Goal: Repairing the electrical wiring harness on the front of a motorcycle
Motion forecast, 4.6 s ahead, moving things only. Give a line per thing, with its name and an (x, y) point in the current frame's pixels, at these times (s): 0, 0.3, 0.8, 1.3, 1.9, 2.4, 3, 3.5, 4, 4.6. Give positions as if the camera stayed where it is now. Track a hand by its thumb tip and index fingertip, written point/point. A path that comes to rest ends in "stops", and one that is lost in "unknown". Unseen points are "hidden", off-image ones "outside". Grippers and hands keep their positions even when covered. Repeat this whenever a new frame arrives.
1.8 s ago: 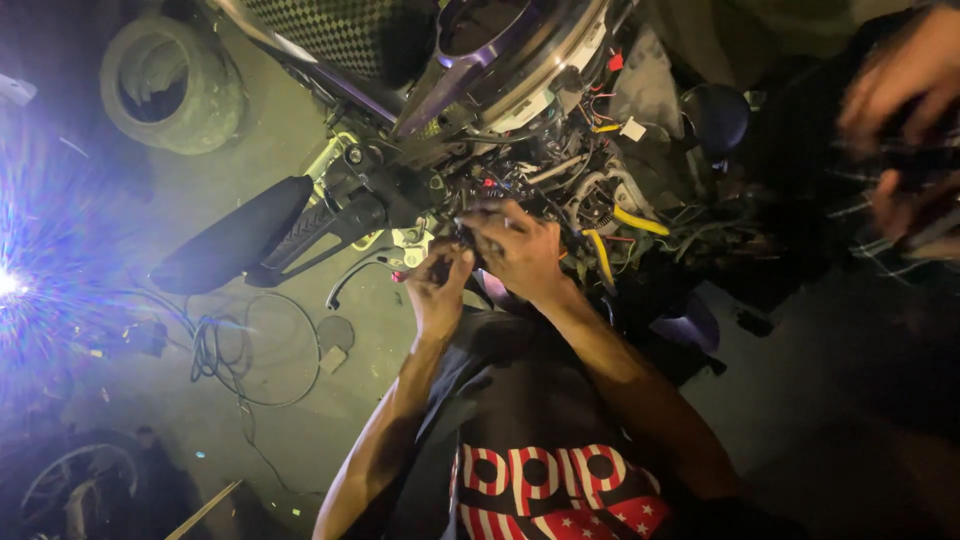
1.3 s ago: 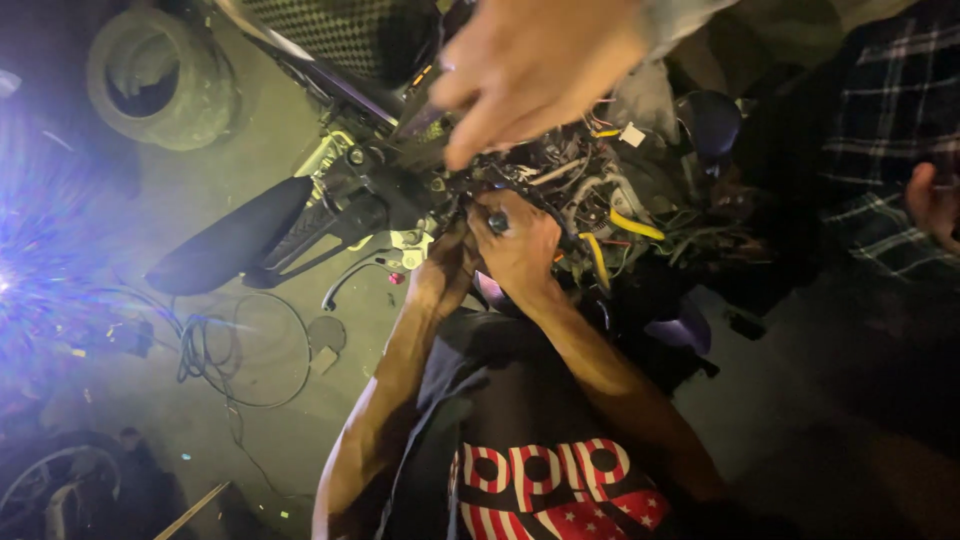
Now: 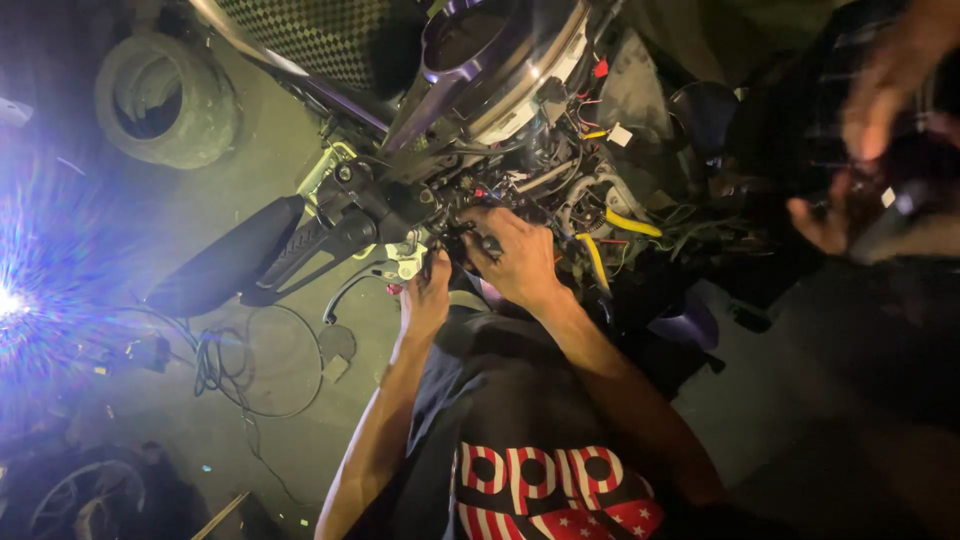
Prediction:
screwdriver with black and teal handle: (489, 245) (494, 242) (480, 251) (477, 222) (518, 267) (484, 235) (479, 237) (497, 250) (485, 239) (469, 241)
left hand: (443, 270)/(443, 246) (445, 279)/(447, 269) (463, 261)/(467, 269) (449, 241)/(458, 234) (445, 228)/(448, 213) (458, 218)/(435, 225) (450, 228)/(450, 219) (447, 218)/(424, 221) (459, 223)/(435, 237) (447, 223)/(450, 206)
right hand: (461, 237)/(463, 220) (469, 230)/(460, 213) (461, 253)/(458, 228) (471, 234)/(472, 206) (502, 266)/(500, 254) (467, 234)/(473, 220) (470, 238)/(487, 223) (477, 237)/(483, 226) (473, 235)/(475, 223) (458, 246)/(479, 214)

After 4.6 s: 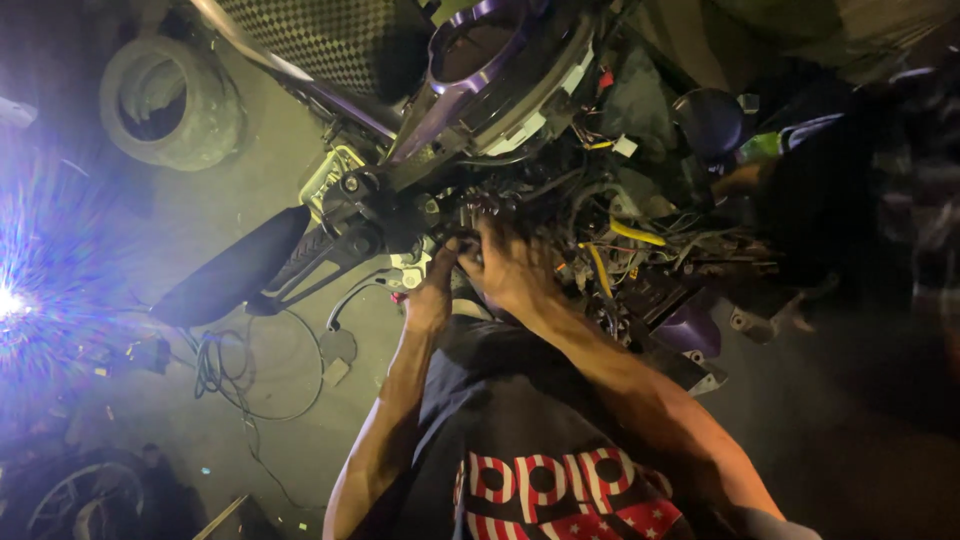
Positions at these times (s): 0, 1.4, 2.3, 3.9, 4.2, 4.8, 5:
screwdriver with black and teal handle: (474, 252) (510, 241) (506, 241) hidden hidden (502, 243) (504, 242)
left hand: (453, 234)/(455, 218) (461, 233)/(466, 210) (454, 232)/(460, 227) (292, 331)/(296, 324) (408, 276)/(413, 267) (456, 262)/(456, 257) (455, 260)/(456, 253)
right hand: (463, 257)/(484, 225) (484, 218)/(479, 226) (493, 232)/(480, 224) (290, 341)/(272, 310) (422, 246)/(427, 227) (471, 230)/(472, 219) (476, 227)/(469, 220)

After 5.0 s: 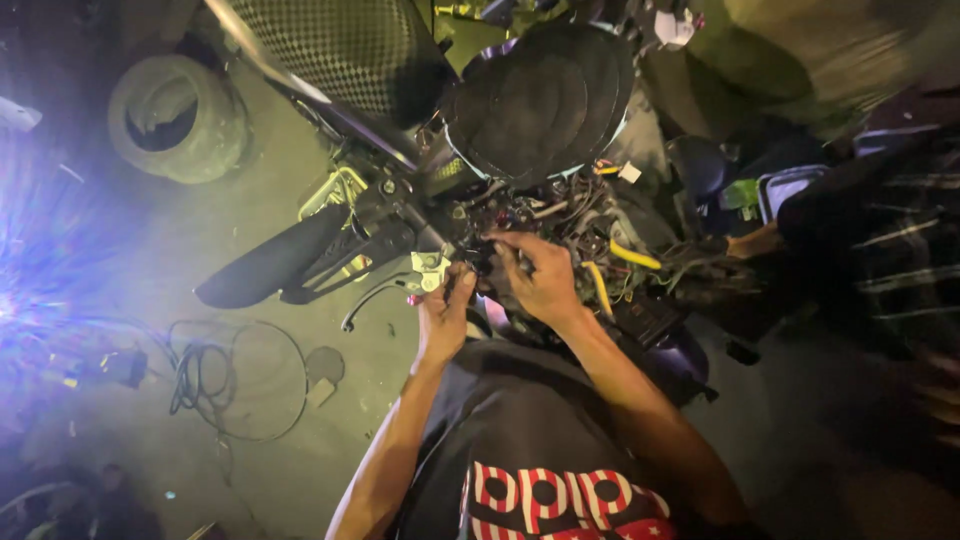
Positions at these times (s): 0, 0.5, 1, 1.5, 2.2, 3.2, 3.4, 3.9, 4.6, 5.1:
black fabric pad with light blue edging: (540, 102) (540, 102) (540, 102) (540, 102) (562, 236) (500, 312) (491, 322) (500, 327) (525, 295) (520, 306)
screwdriver with black and teal handle: (522, 261) (519, 264) (531, 260) (492, 316) hidden (517, 346) (525, 350) (529, 318) hidden hidden
left hand: (469, 278)/(469, 272) (466, 301)/(469, 302) (475, 351)/(472, 354) (432, 346)/(402, 312) (490, 313)/(495, 277) (470, 278)/(474, 305) (456, 279)/(468, 292) (487, 305)/(490, 310) (501, 249)/(462, 259) (459, 276)/(462, 273)
right hand: (497, 246)/(490, 239) (495, 246)/(487, 236) (506, 247)/(497, 234) (475, 323)/(466, 294) (549, 286)/(570, 278) (491, 353)/(485, 338) (495, 332)/(492, 306) (496, 309)/(504, 305) (546, 270)/(556, 268) (533, 284)/(529, 273)

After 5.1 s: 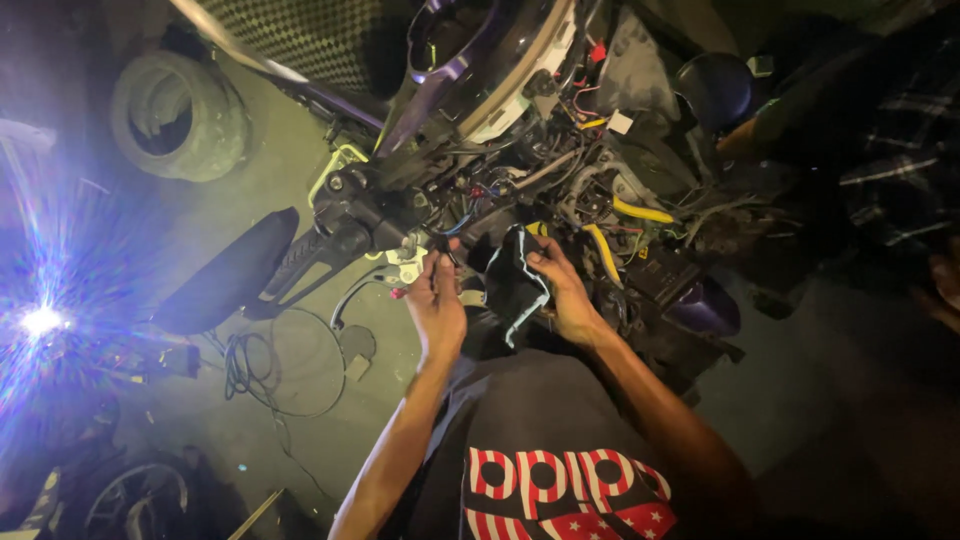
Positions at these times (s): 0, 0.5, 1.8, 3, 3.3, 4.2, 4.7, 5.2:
black fabric pad with light blue edging: (513, 285) (453, 284) (501, 294) (453, 275) (472, 265) (473, 287) (474, 309) (480, 333)
left hand: (448, 258)/(453, 253) (457, 290)/(438, 275) (493, 307)/(500, 297) (459, 280)/(442, 261) (460, 258)/(441, 253) (436, 256)/(443, 261) (442, 281)/(455, 297) (474, 298)/(446, 291)
right hand: (529, 257)/(525, 244) (434, 242)/(434, 251) (486, 284)/(490, 277) (458, 270)/(459, 260) (476, 271)/(479, 275) (474, 281)/(471, 279) (492, 269)/(474, 255) (516, 267)/(509, 250)

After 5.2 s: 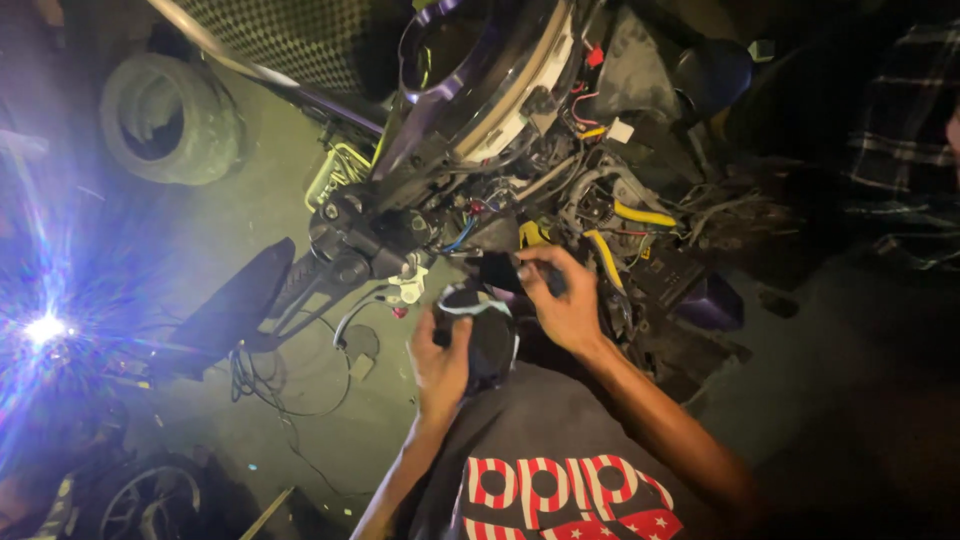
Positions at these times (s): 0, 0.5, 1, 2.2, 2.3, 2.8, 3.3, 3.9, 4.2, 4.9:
black fabric pad with light blue edging: (483, 337) (499, 321) (558, 278) (455, 302) (458, 300) (472, 302) (526, 310) (460, 290) (466, 296) (474, 273)
left hand: (476, 308)/(447, 299) (491, 304)/(510, 295) (467, 240)/(455, 253) (425, 290)/(446, 277) (457, 275)/(448, 267) (456, 280)/(431, 273) (447, 265)/(443, 260) (458, 272)/(428, 267) (455, 272)/(424, 269) (435, 259)/(442, 244)
right hand: (517, 276)/(510, 259) (498, 290)/(497, 268) (560, 242)/(546, 247) (429, 265)/(433, 269) (437, 262)/(441, 264) (457, 273)/(463, 272) (591, 247)/(593, 264) (441, 291)/(448, 263) (470, 298)/(473, 286) (460, 230)/(469, 244)

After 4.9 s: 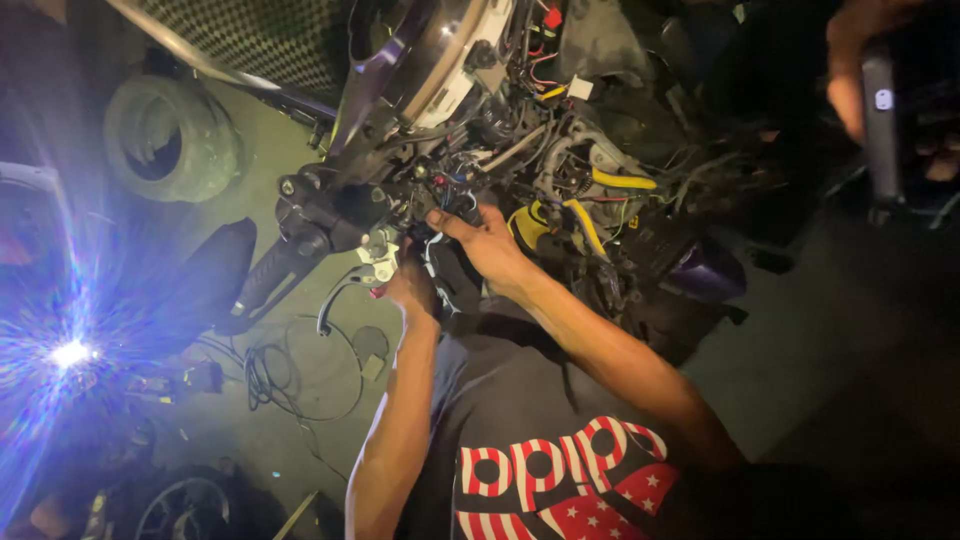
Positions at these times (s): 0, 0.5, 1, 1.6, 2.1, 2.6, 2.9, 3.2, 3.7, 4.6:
black fabric pad with light blue edging: (453, 261) (453, 264) (458, 255) (428, 250) (448, 246) (457, 247) (448, 267) (449, 265) (439, 276) (452, 289)
left hand: (420, 252)/(426, 237) (405, 254)/(413, 241) (415, 253)/(411, 258) (423, 280)/(423, 287) (419, 278)/(417, 262) (435, 250)/(426, 260) (441, 262)/(429, 272) (443, 254)/(433, 265) (453, 266)/(449, 275) (428, 289)/(433, 302)
right hand: (423, 213)/(435, 227) (431, 214)/(444, 225) (433, 217)/(441, 207) (417, 263)/(418, 232) (435, 249)/(428, 227) (441, 226)/(449, 221) (446, 202)/(433, 228) (468, 218)/(458, 234) (419, 243)/(412, 232) (432, 250)/(439, 252)

